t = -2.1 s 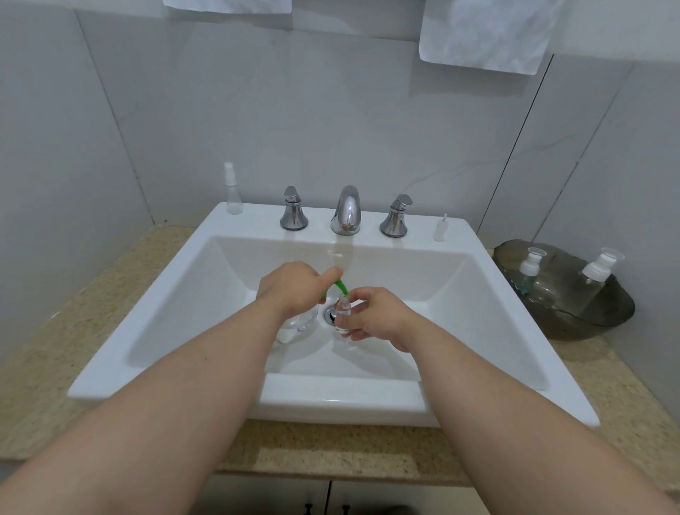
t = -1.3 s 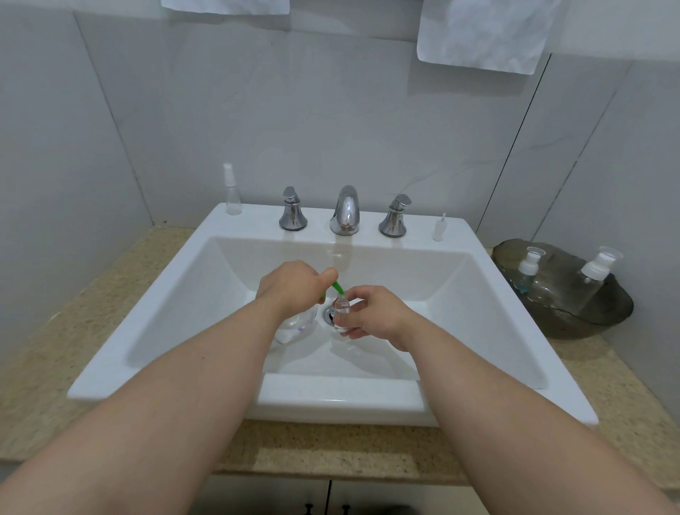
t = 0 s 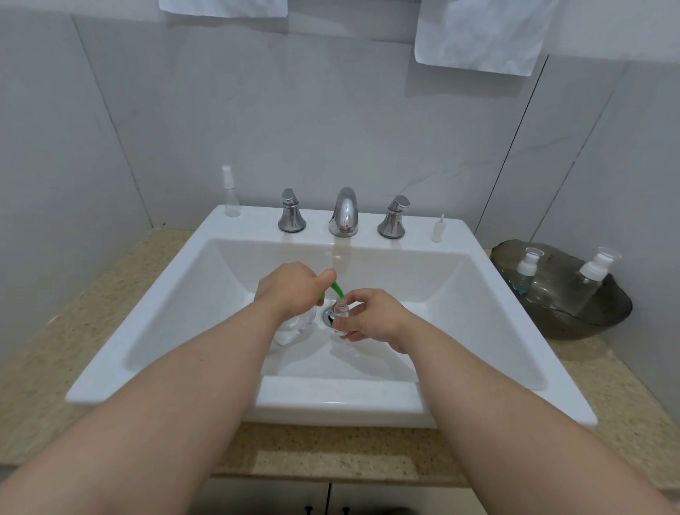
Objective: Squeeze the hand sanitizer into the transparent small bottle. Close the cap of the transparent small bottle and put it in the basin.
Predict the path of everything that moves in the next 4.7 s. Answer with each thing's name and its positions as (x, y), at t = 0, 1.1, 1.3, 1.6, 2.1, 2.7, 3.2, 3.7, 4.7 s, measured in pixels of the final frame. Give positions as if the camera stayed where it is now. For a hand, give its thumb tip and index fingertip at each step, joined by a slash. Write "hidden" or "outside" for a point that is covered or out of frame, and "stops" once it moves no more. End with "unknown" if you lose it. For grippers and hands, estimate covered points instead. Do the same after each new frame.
clear sanitizer bottle with green pump: (296, 321) (296, 310) (343, 292) stops
tiny transparent bottle: (341, 317) (369, 289) (396, 290) (423, 299) (421, 300) (426, 301) (418, 302) (414, 305) (410, 309)
small white spray cap: (438, 230) (438, 230) (438, 230) (438, 230) hidden hidden (394, 276) (402, 278) (403, 284)
left hand: (326, 268)/(315, 301) (315, 288)/(285, 266) (298, 246)/(280, 225) (418, 220)/(427, 203) (445, 230)/(449, 219) (420, 286)/(422, 270) (397, 279)/(401, 270) (400, 284)/(406, 271) (408, 289)/(403, 276)
right hand: (332, 323)/(334, 313) (359, 300)/(365, 289) (385, 301)/(390, 290) (412, 306)/(417, 296) (412, 309)/(416, 300) (415, 308)/(421, 300) (410, 311)/(414, 302) (405, 313)/(409, 303) (402, 318)/(406, 314)

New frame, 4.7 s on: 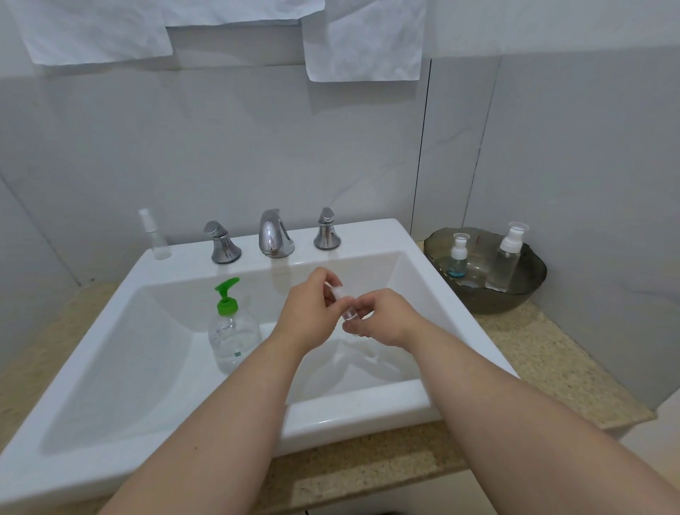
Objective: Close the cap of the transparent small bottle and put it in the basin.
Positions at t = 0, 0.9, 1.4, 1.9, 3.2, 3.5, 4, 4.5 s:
tiny transparent bottle: (352, 316) (349, 317) (349, 317) (345, 323) (424, 224) (447, 252) (449, 266) (447, 267)
small white spray cap: (339, 294) (337, 297) (335, 295) (332, 293) (434, 205) (454, 236) (452, 253) (450, 254)
left hand: (345, 297)/(338, 286) (328, 298)/(337, 271) (347, 297)/(338, 292) (336, 299)/(340, 289) (333, 295)/(327, 312) (344, 306)/(333, 323) (347, 309)/(334, 325) (346, 311)/(333, 327)
right hand: (346, 327)/(349, 322) (344, 326)/(345, 320) (343, 325)/(345, 319) (337, 320)/(337, 327) (431, 209)/(431, 220) (453, 244)/(458, 240) (452, 257)/(458, 260) (451, 255)/(457, 256)

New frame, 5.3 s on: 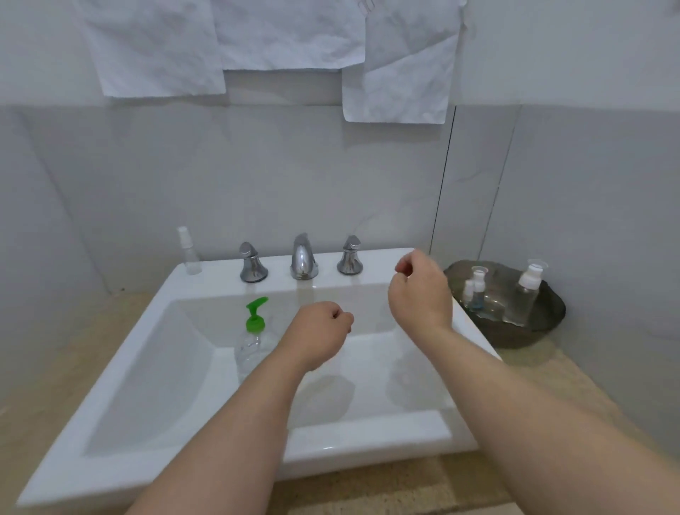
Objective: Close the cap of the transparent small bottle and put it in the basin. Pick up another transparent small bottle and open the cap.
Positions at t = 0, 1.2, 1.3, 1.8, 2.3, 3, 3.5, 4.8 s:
slim transparent small bottle: (191, 260) (183, 254) (185, 255) (177, 253) (270, 338) (322, 359) (315, 352) (313, 328)
white spray cap with tube: (185, 237) (178, 235) (180, 235) (172, 230) (305, 329) (345, 355) (338, 345) (379, 265)
left hand: (344, 312)/(342, 330) (192, 252)/(161, 246) (195, 254)/(167, 248) (185, 250)/(172, 252) (280, 345)/(268, 323) (318, 356)/(319, 355) (305, 337)/(308, 359) (321, 319)/(320, 321)
right hand: (408, 278)/(399, 273) (313, 321)/(295, 320) (310, 317)/(294, 318) (317, 315)/(302, 312) (335, 279)/(312, 322) (348, 343)/(349, 358) (339, 324)/(337, 344) (379, 263)/(381, 258)

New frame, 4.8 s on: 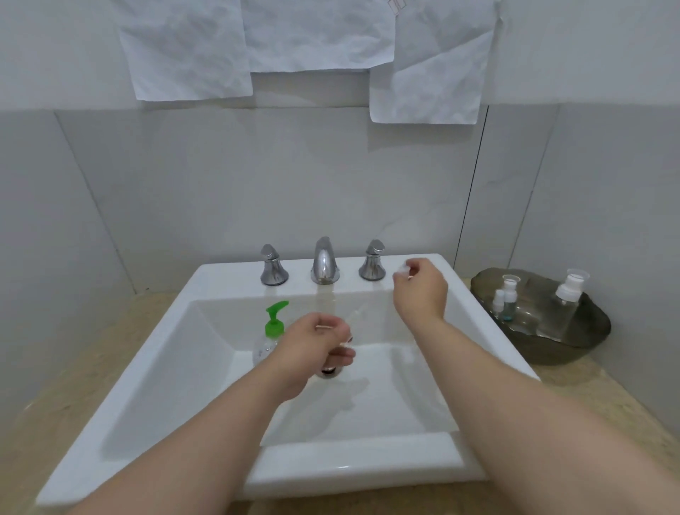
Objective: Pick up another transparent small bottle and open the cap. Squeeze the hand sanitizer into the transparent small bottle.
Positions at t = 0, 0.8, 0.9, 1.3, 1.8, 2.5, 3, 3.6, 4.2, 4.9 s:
clear sanitizer bottle with green pump: (270, 350) (270, 350) (270, 350) (270, 350) (281, 356) (285, 378) (290, 376) (280, 380) (275, 375) (271, 376)
slim transparent small bottle: (336, 334) (330, 329) (328, 332) (330, 335) (363, 338) (350, 350) (347, 346) (340, 371) (336, 371) (330, 371)
left hand: (344, 326)/(343, 328) (350, 332)/(337, 322) (350, 335)/(333, 327) (352, 340)/(333, 334) (253, 290)/(278, 319) (303, 301)/(306, 349) (323, 303)/(318, 351) (323, 321)/(298, 363) (316, 323)/(297, 360) (303, 329)/(295, 357)
right hand: (405, 269)/(407, 264) (381, 282)/(382, 283) (365, 301)/(364, 303) (344, 315)/(348, 316) (355, 327)/(353, 325) (352, 367)/(347, 351) (337, 355)/(341, 338) (345, 393)/(336, 369) (336, 390)/(332, 366) (349, 390)/(329, 366)

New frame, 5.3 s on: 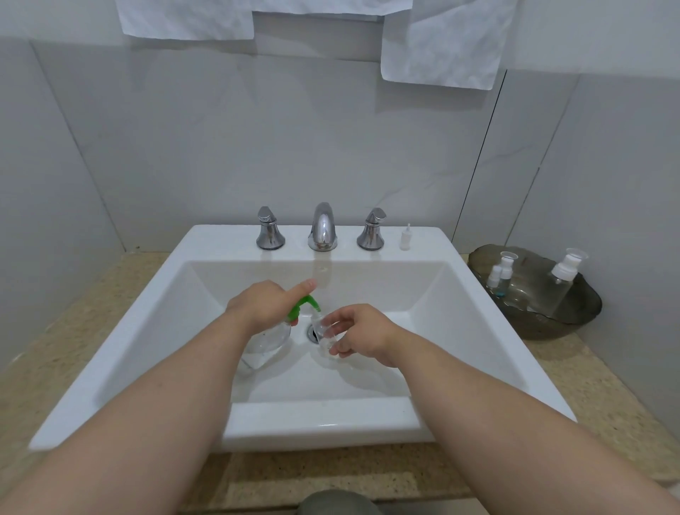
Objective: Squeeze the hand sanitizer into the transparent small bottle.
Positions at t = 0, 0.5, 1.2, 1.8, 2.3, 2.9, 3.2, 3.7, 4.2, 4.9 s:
left hand: (312, 278)/(290, 322) (310, 287)/(290, 324) (303, 295)/(293, 323) (315, 280)/(291, 322) (312, 287)/(292, 323) (306, 292)/(294, 323) (306, 295)/(297, 323) (303, 298)/(298, 323) (313, 286)/(291, 323) (308, 292)/(294, 323)
right hand: (343, 352)/(325, 330) (348, 338)/(322, 332) (346, 340)/(322, 333) (346, 336)/(324, 330) (344, 336)/(324, 332) (341, 336)/(322, 333) (343, 338)/(323, 335) (340, 337)/(322, 335) stops

